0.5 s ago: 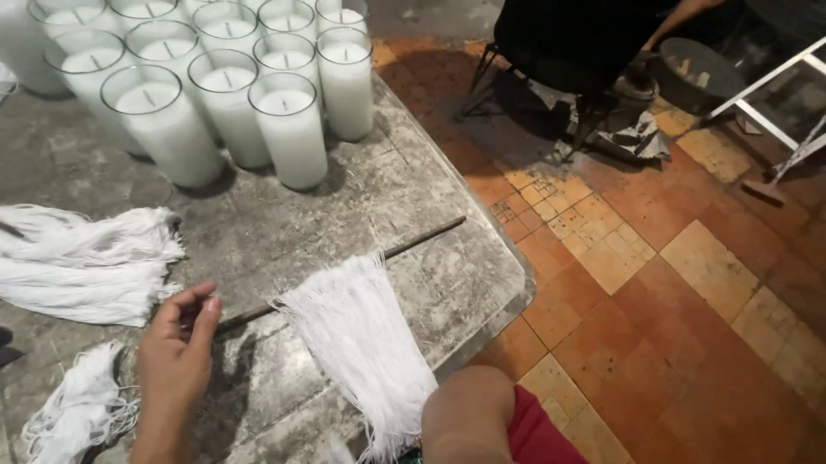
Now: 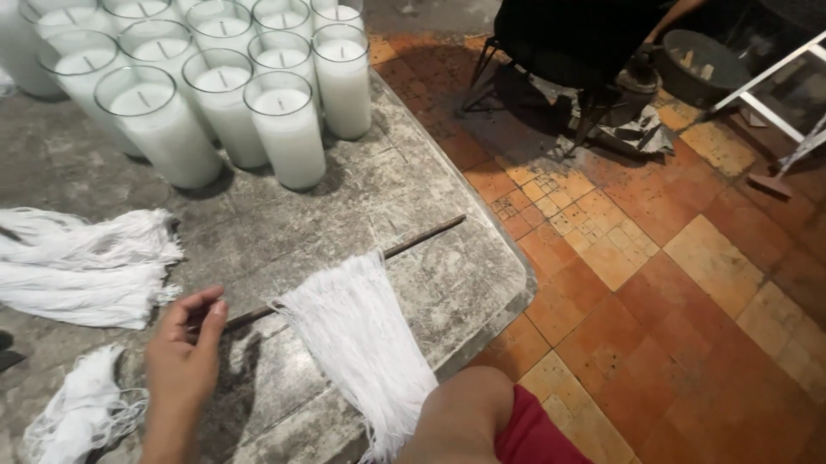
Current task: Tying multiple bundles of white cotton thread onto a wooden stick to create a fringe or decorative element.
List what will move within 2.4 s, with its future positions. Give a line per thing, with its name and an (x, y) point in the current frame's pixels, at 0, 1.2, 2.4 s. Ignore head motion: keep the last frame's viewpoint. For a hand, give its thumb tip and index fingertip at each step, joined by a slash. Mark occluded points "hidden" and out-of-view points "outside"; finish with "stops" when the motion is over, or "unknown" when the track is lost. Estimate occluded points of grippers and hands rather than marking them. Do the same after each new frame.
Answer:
small bundle of white cotton threads: hidden (219, 312) (202, 316)
left hand: (220, 305)/(218, 291) (195, 311)/(197, 308) (176, 308)/(176, 305)
right hand: (152, 427)/(128, 384) (196, 296)/(179, 277) (190, 333)/(164, 283)

